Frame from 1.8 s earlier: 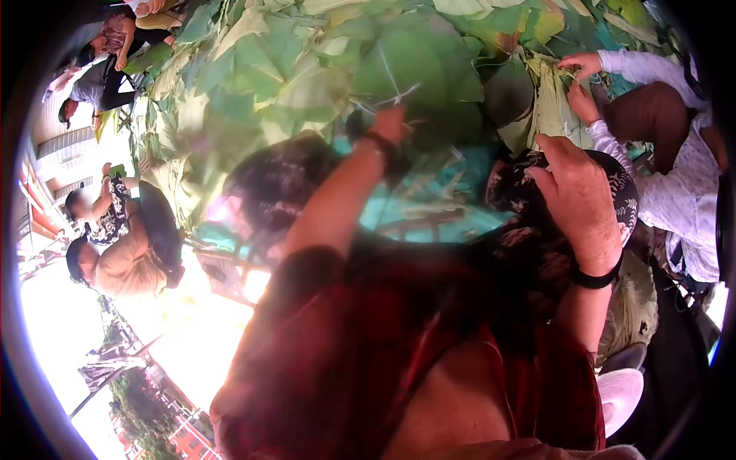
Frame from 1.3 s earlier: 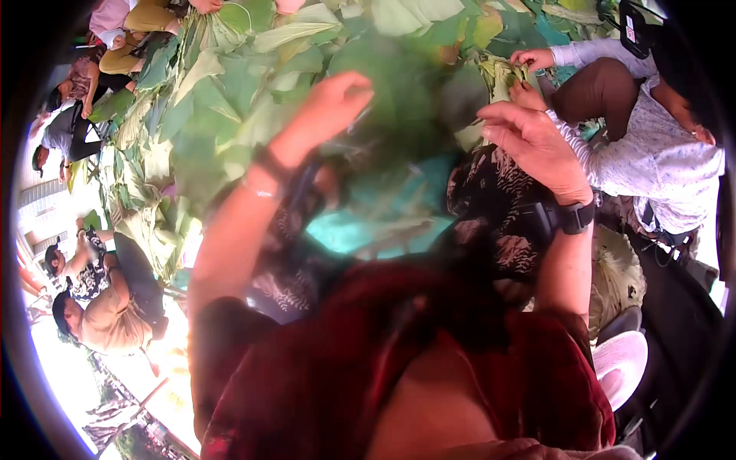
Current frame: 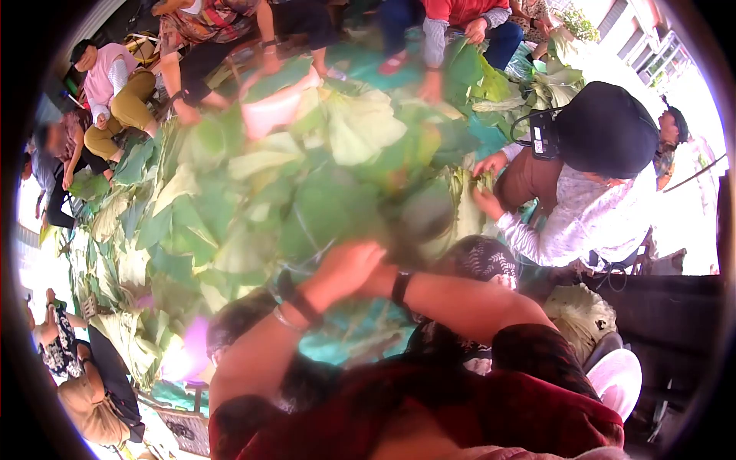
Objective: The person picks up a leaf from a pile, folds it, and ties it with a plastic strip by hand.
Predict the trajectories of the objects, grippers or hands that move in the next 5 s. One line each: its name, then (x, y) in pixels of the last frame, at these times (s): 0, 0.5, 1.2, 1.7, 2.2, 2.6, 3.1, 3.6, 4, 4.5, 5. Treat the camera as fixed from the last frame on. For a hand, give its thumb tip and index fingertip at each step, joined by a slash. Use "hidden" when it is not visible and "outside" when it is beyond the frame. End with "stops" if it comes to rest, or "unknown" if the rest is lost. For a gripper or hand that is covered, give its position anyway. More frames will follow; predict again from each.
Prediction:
green lotus leaf with pale underside: hidden hidden hidden hidden (258, 221) (258, 221) (248, 226) (251, 213) (298, 210) (321, 190) (365, 85)
left hand: (380, 254)/(374, 257) (371, 256)/(366, 258) (367, 255)/(366, 254) (366, 273)/(361, 273) (362, 336)/(358, 328) (333, 329)/(332, 314) (250, 321)/(249, 301) (240, 305)/(238, 290) (279, 299)/(273, 280) (345, 320)/(343, 302) (331, 311)/(334, 284)
right hand: (345, 289)/(344, 283) (340, 292)/(339, 285) (340, 297)/(340, 290) (344, 300)/(345, 292) (346, 269)/(352, 265) (293, 211)/(302, 209) (266, 214)/(257, 202) (278, 183)/(279, 182) (345, 192)/(344, 185) (369, 173)/(370, 164) (414, 88)/(417, 88)

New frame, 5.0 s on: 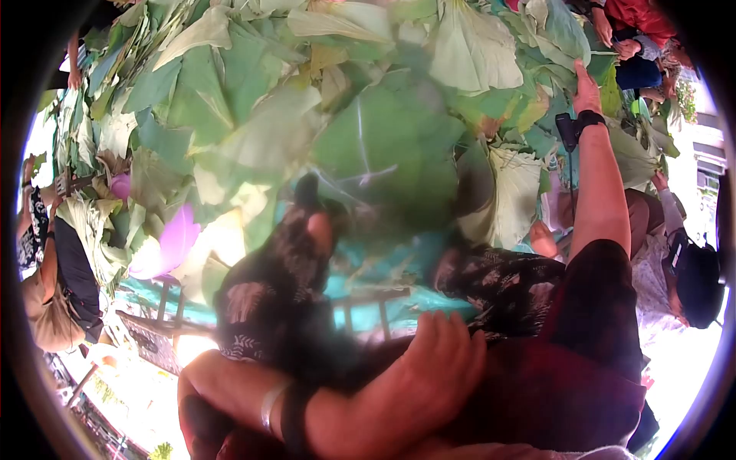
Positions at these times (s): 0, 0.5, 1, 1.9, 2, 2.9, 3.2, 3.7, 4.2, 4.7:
green lotus leaf with pale underside: (561, 34) (531, 25) (531, 25) hidden hidden hidden hidden hidden hidden hidden
pale fan-shaped lotus leaf: (474, 51) (474, 51) (483, 46) (522, 37) (522, 37) (522, 37) (522, 37) hidden hidden hidden
blue-green lotus leaf: hidden hidden hidden (430, 59) (430, 59) (472, 59) (560, 40) (520, 76) stops
large green lotus leaf: hidden hidden hidden hidden hidden (478, 84) (478, 84) (478, 84) (439, 71) (428, 65)
left hand: (450, 374)/(468, 338) (434, 335)/(443, 289) (438, 346)/(453, 298) (437, 323)/(450, 275) (437, 311)/(448, 260) (447, 338)/(455, 289) (446, 352)/(473, 303) (434, 321)/(453, 272) (434, 324)/(452, 270) (434, 305)/(436, 258)
right hand: (574, 64)/(572, 63) (467, 77)/(477, 75) (493, 74)/(500, 66) (465, 81)/(468, 84) (458, 72)/(462, 76) (522, 49)/(519, 47) (588, 48)/(583, 47) (459, 93)/(464, 92) (461, 69)/(463, 72) (445, 61)/(442, 68)

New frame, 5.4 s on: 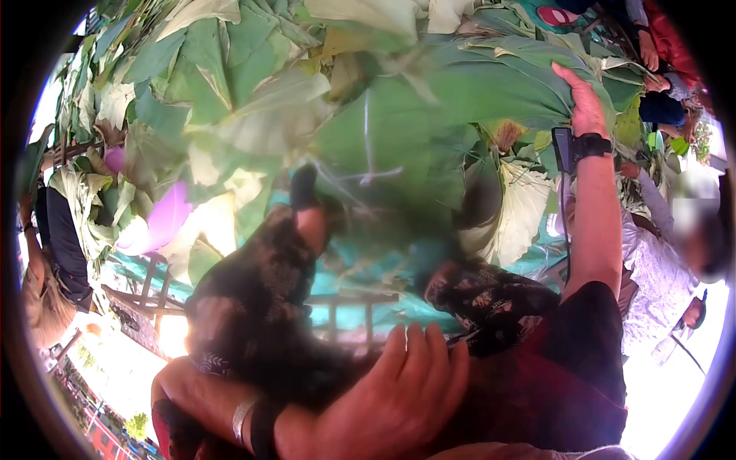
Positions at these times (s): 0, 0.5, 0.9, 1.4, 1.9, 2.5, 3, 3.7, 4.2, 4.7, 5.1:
blue-green lotus leaf: (555, 95) (555, 95) (555, 95) (571, 79) (647, 80) (591, 106) hidden hidden hidden hidden hidden
large green lotus leaf: (506, 92) (654, 90) (592, 67) (592, 67) hidden hidden hidden hidden hidden hidden hidden
yellow-green lotus leaf with brown patch: (489, 133) (489, 133) (494, 97) (532, 93) (604, 58) hidden hidden hidden hidden hidden hidden
yellow lotus leaf: hidden hidden hidden (542, 126) (542, 126) (511, 125) (592, 121) (603, 121) (583, 78) (575, 74) (575, 74)
left hand: (431, 395)/(452, 347) (437, 406)/(472, 362) (412, 365)/(445, 317) (429, 373)/(459, 320) (442, 388)/(474, 340) (436, 347)/(453, 289) (441, 379)/(469, 326) (450, 384)/(481, 343) (433, 366)/(461, 323) (422, 339)/(445, 287) (428, 372)/(450, 314)
right hand: (555, 64)/(549, 64) (621, 80)/(616, 86) (518, 116)/(522, 130) (560, 89)/(558, 89) (600, 91)/(593, 99) (518, 112)/(528, 116) (611, 105)/(609, 100) (619, 95)/(621, 91) (529, 127)/(536, 118) (520, 103)/(521, 109) (541, 97)/(542, 99)

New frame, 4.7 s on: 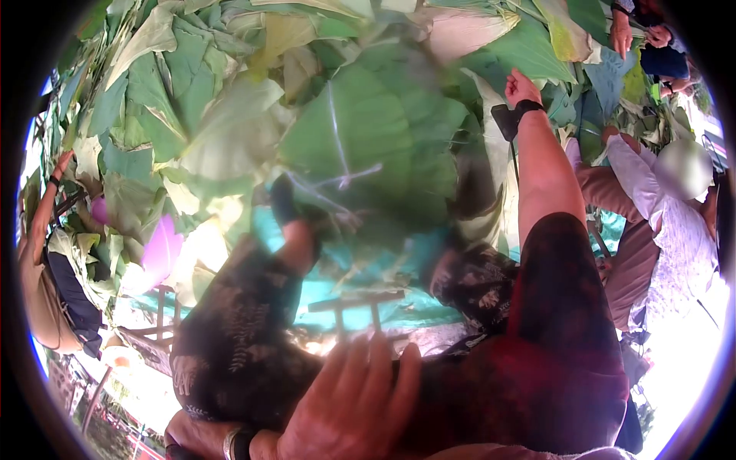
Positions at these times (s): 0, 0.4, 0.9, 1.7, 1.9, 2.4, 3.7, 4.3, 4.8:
green lotus leaf: (520, 55) (523, 55) (618, 48) (622, 51) (622, 51) hidden hidden hidden hidden
light green lotus leaf: hidden hidden (518, 92) (507, 58) (510, 53) (596, 65) hidden hidden hidden
left hand: (385, 401)/(408, 349) (397, 427)/(417, 374) (407, 443)/(437, 405) (391, 422)/(415, 379) (396, 433)/(419, 392) (411, 456)/(441, 427) (426, 447)/(451, 421) (442, 427)/(474, 398) (422, 412)/(449, 381)
right hand: (508, 66)/(511, 72) (532, 57)/(533, 59) (632, 14)/(627, 12) (467, 72)/(472, 62) (499, 67)/(502, 61) (623, 41)/(622, 40) (509, 150)/(512, 142) (492, 173)/(495, 170) (495, 193)/(495, 183)

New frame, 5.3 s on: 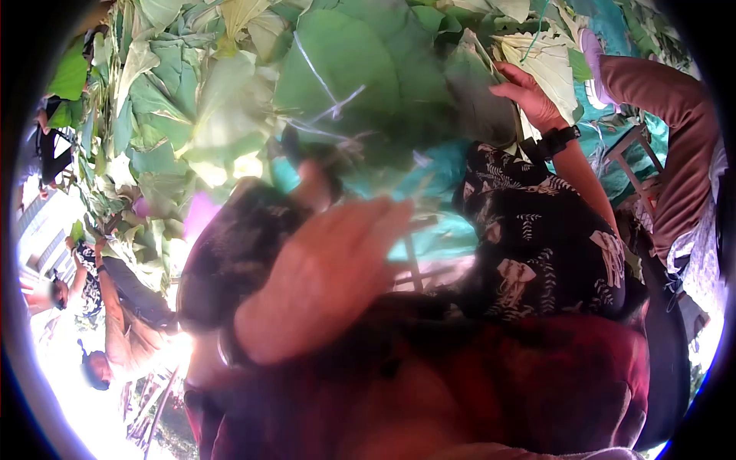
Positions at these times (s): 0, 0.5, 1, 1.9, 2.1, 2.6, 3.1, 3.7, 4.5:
stack of folded lotus leaves: (481, 92) (474, 108) (475, 109) (468, 114) (468, 114) (464, 115) (465, 115) (480, 123) (519, 134)
left hand: (396, 259)/(410, 206) (457, 106)/(448, 76) (454, 108)/(450, 81) (440, 112)/(441, 80) (440, 112)/(440, 81) (442, 114)/(440, 83) (446, 112)/(439, 74) (466, 116)/(469, 92) (512, 116)/(513, 73)
right hand: (495, 88)/(487, 66) (486, 114)/(475, 98) (489, 103)/(478, 97) (480, 121)/(473, 111) (481, 120)/(474, 110) (477, 125)/(476, 116) (480, 127)/(470, 110) (490, 94)/(480, 99) (562, 45)/(550, 47)

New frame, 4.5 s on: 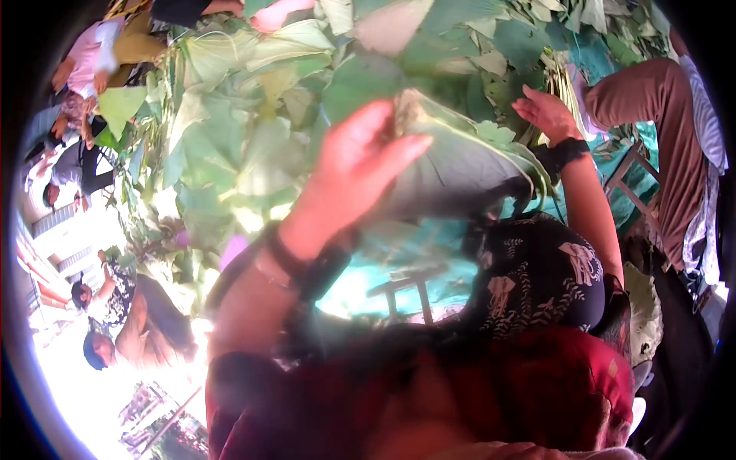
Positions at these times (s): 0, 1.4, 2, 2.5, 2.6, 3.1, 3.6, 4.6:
stack of folded lotus leaves: (454, 161) (291, 241) (305, 244) (308, 237) (306, 235) (313, 229) (315, 234) (328, 218)
left hand: (422, 145)/(424, 119) (209, 185)/(230, 153) (242, 191)/(269, 161) (245, 169)/(263, 144) (242, 169)/(260, 144) (269, 177)/(282, 146) (265, 197)/(284, 161) (282, 185)/(306, 156)
right hand: (530, 86)/(522, 91) (308, 193)/(278, 173) (313, 192)/(289, 156) (322, 201)/(294, 176) (320, 200)/(292, 164) (322, 188)/(269, 144) (328, 186)/(319, 147) (333, 164)/(319, 117)

